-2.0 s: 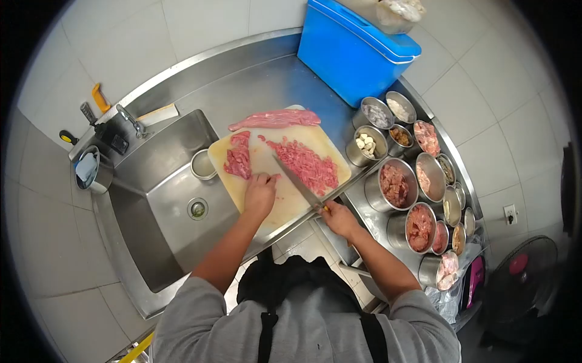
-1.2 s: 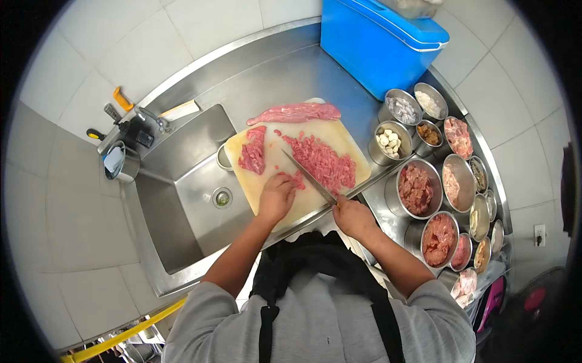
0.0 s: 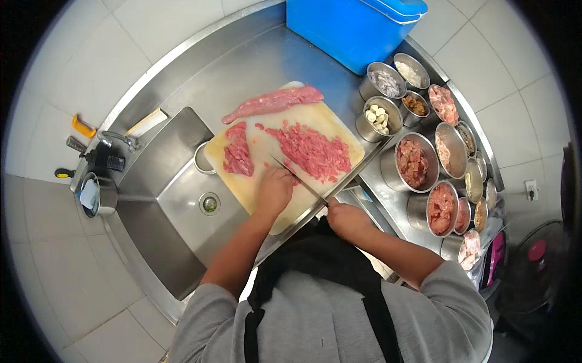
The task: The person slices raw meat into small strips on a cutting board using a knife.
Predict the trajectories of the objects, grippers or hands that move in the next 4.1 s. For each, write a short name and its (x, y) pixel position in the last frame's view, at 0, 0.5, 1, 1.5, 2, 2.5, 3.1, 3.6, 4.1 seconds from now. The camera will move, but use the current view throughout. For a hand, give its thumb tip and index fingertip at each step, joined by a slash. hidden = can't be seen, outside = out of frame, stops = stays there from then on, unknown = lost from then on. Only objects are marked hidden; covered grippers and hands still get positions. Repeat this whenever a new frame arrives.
kitchen knife: (305, 185) (293, 175) (291, 172) (319, 179) (287, 169) (343, 181) (299, 188) (289, 184) (278, 174)
small portion of raw meat: (291, 176) (290, 178) (287, 181) (303, 180) (317, 179) (329, 178) (283, 186) (280, 183) (273, 181)
left hand: (292, 181)/(292, 180) (288, 181)/(289, 180) (284, 181)/(285, 181) (302, 192)/(300, 189) (247, 229)/(244, 224) (260, 217)/(253, 207) (278, 180)/(278, 179) (274, 180)/(275, 179) (271, 181)/(272, 180)
right hand: (333, 208)/(334, 205) (326, 200)/(327, 197) (325, 197)/(325, 194) (317, 179)/(314, 169) (253, 204)/(248, 195) (301, 200)/(300, 191) (326, 209)/(328, 207) (316, 206)/(318, 204) (309, 198)/(312, 196)

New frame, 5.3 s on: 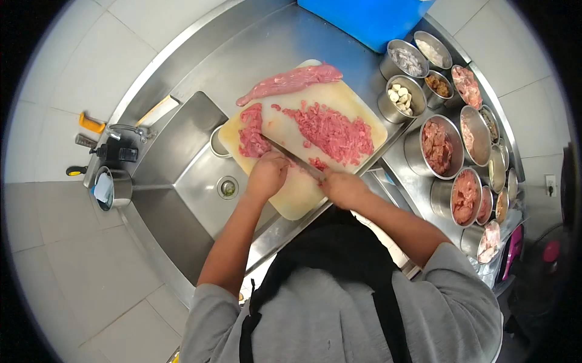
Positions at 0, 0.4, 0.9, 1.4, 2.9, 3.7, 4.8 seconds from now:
kitchen knife: (297, 161) (316, 183) (334, 142) (322, 161) (313, 172) (332, 156) (306, 162)
small portion of raw meat: (287, 165) (311, 167) (319, 162) hidden hidden hidden hidden
handful of raw meat slices: hidden hidden hidden hidden hidden (231, 119) (293, 168)
left hand: (284, 166)/(285, 164) (271, 187)/(268, 182) (307, 146)/(304, 142) (290, 148)/(288, 146) (274, 132)/(275, 117) (226, 111)/(234, 107) (302, 171)/(301, 167)
right hand: (326, 184)/(330, 180) (353, 200)/(355, 193) (362, 173)/(366, 170) (352, 187)/(355, 184) (349, 191)/(350, 189) (364, 177)/(365, 175) (342, 182)/(343, 180)

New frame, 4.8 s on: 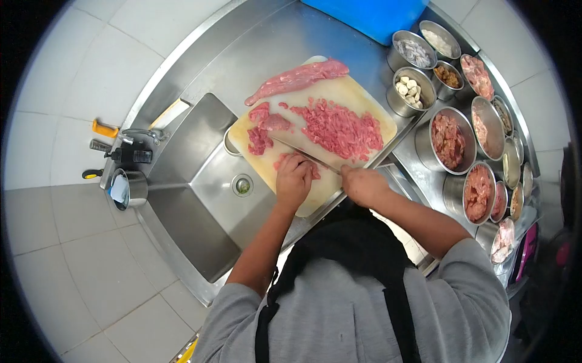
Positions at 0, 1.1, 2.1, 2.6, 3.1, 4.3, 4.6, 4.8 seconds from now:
kitchen knife: (314, 159) (326, 170) (318, 171) (317, 173) (312, 172) (295, 171) (298, 176) (298, 169)
left hand: (310, 168)/(309, 164) (307, 172)/(306, 168) (308, 176)/(307, 172) (305, 178)/(305, 173) (306, 179)/(306, 174) (303, 185)/(302, 181) (303, 185)/(302, 182) (295, 187)/(295, 183)
right hand: (350, 178)/(352, 176) (366, 189)/(363, 183) (358, 187)/(357, 183) (357, 189)/(355, 184) (350, 185)/(348, 181) (337, 181)/(336, 176) (338, 189)/(338, 185) (339, 182)/(339, 179)

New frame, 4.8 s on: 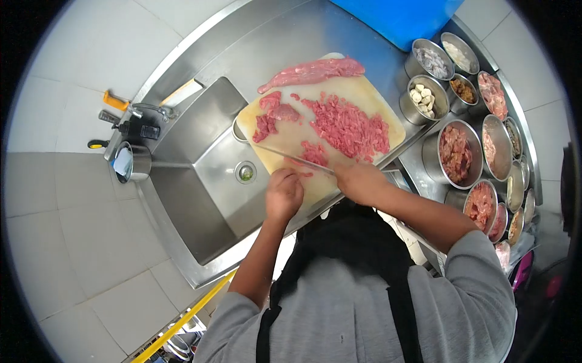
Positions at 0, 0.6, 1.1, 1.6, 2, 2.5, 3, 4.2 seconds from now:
kitchen knife: (302, 162) (334, 156) (331, 151) (325, 161) (309, 155) (309, 153) (309, 156) (318, 167)
thick chunk of raw meat: (287, 113) (288, 96) (307, 160) (308, 163) (311, 164) (309, 162) (309, 159) (303, 158)
left hand: (296, 179)/(297, 174) (288, 96)/(288, 95) (300, 170)/(304, 157) (310, 166)/(310, 162) (311, 167)/(312, 164) (306, 167)/(308, 163) stops
right hand: (341, 179)/(341, 176) (361, 178)/(364, 171) (367, 172)/(369, 170) (359, 176)/(357, 172) (347, 170)/(346, 166) (351, 170)/(349, 166) (350, 172)/(350, 168) (355, 183)/(355, 181)

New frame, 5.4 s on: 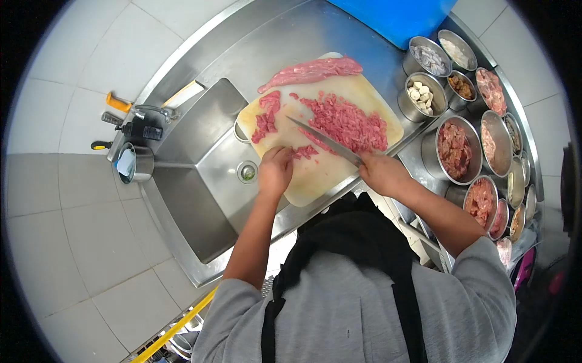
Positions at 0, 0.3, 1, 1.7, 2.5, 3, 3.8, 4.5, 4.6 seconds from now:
kitchen knife: (330, 143) (321, 158) (330, 159) (296, 153) (314, 170) (302, 163) (323, 162) (333, 162) (317, 154)
thick chunk of raw meat: (300, 152) (297, 153) (288, 157) (284, 160) (283, 159) (284, 160) hidden hidden hidden
flat strip of raw meat: (271, 102) (271, 102) (271, 102) (271, 102) (271, 102) (271, 102) (269, 101) (308, 158) (309, 158)
left hand: (289, 161)/(289, 151) (291, 159)/(291, 151) (285, 168)/(286, 161) (290, 169)/(291, 164) (284, 170)/(285, 166) (263, 153)/(263, 148) (269, 100)/(268, 100) (312, 160)/(313, 157) (313, 161)/(314, 158)
right hand: (363, 168)/(366, 165) (355, 177)/(357, 174) (364, 180)/(368, 176) (329, 169)/(333, 164) (354, 182)/(354, 180) (337, 178)/(338, 175) (360, 179)/(361, 176) (367, 182)/(369, 179) (353, 175)/(354, 173)

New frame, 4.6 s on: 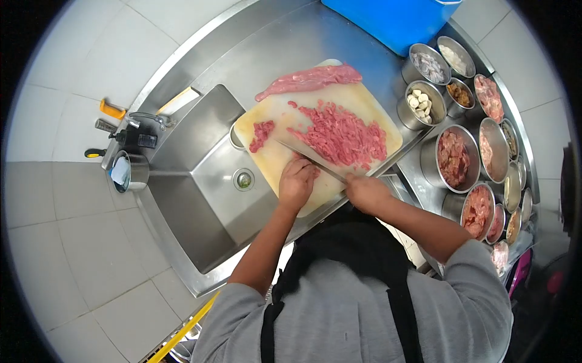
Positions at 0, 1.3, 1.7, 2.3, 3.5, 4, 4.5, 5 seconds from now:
kitchen knife: (317, 164) (328, 176) (332, 178) (316, 176) (312, 181) (312, 183) (298, 182) (316, 155)
clump of raw meat scraps: (261, 135) (261, 135) (261, 135) (261, 135) (261, 135) (261, 135) (261, 135) (259, 122)
left hand: (313, 172)/(314, 169) (314, 176)/(313, 172) (310, 178)/(309, 175) (304, 180)/(304, 176) (300, 185)/(301, 181) (295, 187)/(296, 184) (295, 189)/(296, 185) (259, 124)/(257, 114)
right hand: (353, 186)/(354, 183) (366, 197)/(364, 192) (368, 196)/(367, 191) (356, 192)/(354, 188) (348, 195)/(346, 190) (348, 198)/(348, 194) (339, 198)/(337, 195) (350, 179)/(348, 176)

